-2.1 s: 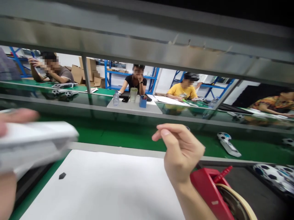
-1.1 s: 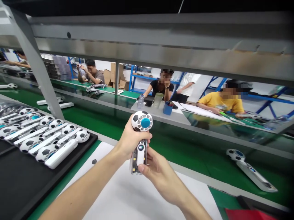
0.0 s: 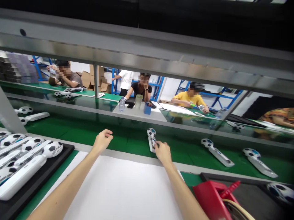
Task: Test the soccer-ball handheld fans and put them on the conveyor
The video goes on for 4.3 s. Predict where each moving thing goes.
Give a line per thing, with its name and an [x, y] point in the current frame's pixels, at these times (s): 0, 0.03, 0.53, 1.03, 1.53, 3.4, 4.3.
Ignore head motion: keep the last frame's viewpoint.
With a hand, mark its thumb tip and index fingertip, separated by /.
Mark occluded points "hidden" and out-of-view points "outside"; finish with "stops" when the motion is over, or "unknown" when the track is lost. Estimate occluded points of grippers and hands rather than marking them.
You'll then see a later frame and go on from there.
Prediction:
soccer-ball handheld fan: [152, 139] [152, 140] [157, 145] stops
left hand: [112, 137]/[112, 134] [112, 137]/[111, 135] [104, 131]/[104, 134] [95, 125]/[95, 127] [98, 132]/[99, 136] unknown
right hand: [154, 143]/[155, 141] [154, 143]/[155, 142] [150, 145]/[149, 141] [149, 146]/[148, 144] [149, 147]/[148, 145] [113, 163]/[114, 155] [125, 155]/[128, 157]

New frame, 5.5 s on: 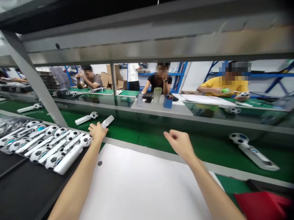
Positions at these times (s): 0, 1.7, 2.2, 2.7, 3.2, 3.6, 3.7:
soccer-ball handheld fan: [86, 118] hidden [141, 107] [154, 103] hidden [157, 108] [155, 110]
right hand: [165, 133]/[175, 142] [204, 119]/[192, 112] [248, 134]/[221, 119] [180, 127]/[195, 107] [189, 139]/[186, 109] [189, 136]/[187, 110] [190, 136]/[188, 110]

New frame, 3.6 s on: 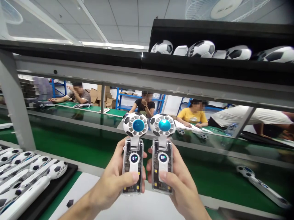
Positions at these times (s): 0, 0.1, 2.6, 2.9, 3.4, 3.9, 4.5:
soccer-ball handheld fan: [162, 154] [163, 155] [164, 174] [152, 183] [147, 181] [138, 171] [144, 164]
soccer-ball handheld fan: [134, 153] [134, 155] [101, 152] [118, 162] [122, 167] [127, 169] [122, 159]
left hand: [141, 172]/[135, 143] [141, 172]/[134, 143] [122, 149]/[115, 150] [134, 159]/[128, 160] [138, 163]/[133, 163] [132, 157]/[134, 159] [122, 155]/[119, 147]
right hand: [161, 167]/[162, 141] [161, 167]/[162, 141] [159, 155]/[163, 157] [150, 161]/[145, 167] [147, 160]/[142, 167] [144, 157]/[139, 160] [149, 162]/[148, 158]

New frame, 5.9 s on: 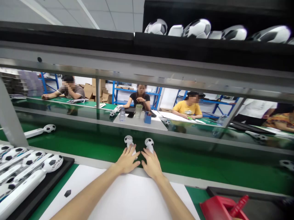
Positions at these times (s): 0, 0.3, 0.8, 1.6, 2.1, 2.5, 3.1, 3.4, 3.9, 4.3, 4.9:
soccer-ball handheld fan: [149, 147] [152, 145] [151, 149] [220, 164] stops
soccer-ball handheld fan: [130, 147] [141, 147] [147, 148] [150, 152] [147, 156] [149, 152] [154, 151] [157, 151] [197, 160] stops
soccer-ball handheld fan: [38, 131] [38, 131] [38, 131] [38, 131] [38, 131] [38, 131] [38, 131] [38, 131] [38, 131] [38, 131] [87, 143]
left hand: [139, 162]/[140, 152] [139, 160]/[140, 151] [142, 165]/[141, 150] [132, 152]/[135, 148] [137, 157]/[139, 153] [135, 155]/[137, 154] [135, 156]/[137, 158] [135, 156]/[137, 159] [127, 146]/[129, 146] [97, 136]/[96, 130] [84, 128]/[81, 128]
right hand: [145, 161]/[141, 152] [148, 157]/[145, 148] [148, 154]/[146, 149] [144, 157]/[143, 149] [139, 163]/[137, 151] [145, 156]/[144, 151] [150, 155]/[154, 152] [153, 155]/[158, 151] [154, 155]/[153, 152] stops

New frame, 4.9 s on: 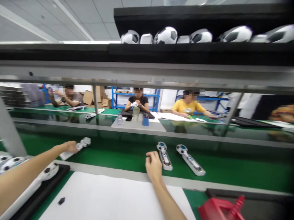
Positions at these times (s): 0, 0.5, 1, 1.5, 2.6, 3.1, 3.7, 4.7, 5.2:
soccer-ball handheld fan: [76, 148] [84, 164] [120, 142] [138, 165] [138, 170] [141, 172] [134, 159] [130, 150] [129, 148]
left hand: [80, 134]/[76, 134] [95, 152]/[92, 154] [127, 152]/[126, 138] [118, 196]/[143, 162] [134, 185]/[138, 152] [133, 192]/[138, 154] [132, 173]/[133, 145] [129, 162]/[130, 139] [128, 162]/[125, 137]
right hand: [148, 155]/[147, 156] [147, 155]/[146, 156] [150, 138]/[146, 137] [135, 150]/[147, 124] [135, 140]/[144, 127] [135, 142]/[146, 129] [128, 153]/[135, 132] [127, 154]/[129, 137] [127, 150]/[125, 138]

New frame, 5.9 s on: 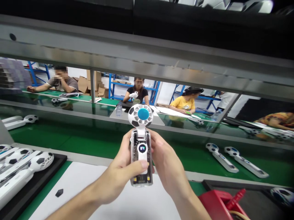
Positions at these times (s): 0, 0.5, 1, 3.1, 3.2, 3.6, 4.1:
soccer-ball handheld fan: [141, 144] [133, 164] [129, 168] hidden [84, 127] [107, 140] [106, 140]
left hand: [147, 159]/[140, 130] [140, 152]/[145, 165] [136, 176]/[137, 178] unknown
right hand: [152, 137]/[142, 129] [146, 147]/[145, 129] [140, 160]/[141, 139] [153, 151]/[164, 142] [163, 151]/[166, 140] [208, 130]/[158, 117] [206, 132]/[151, 127]

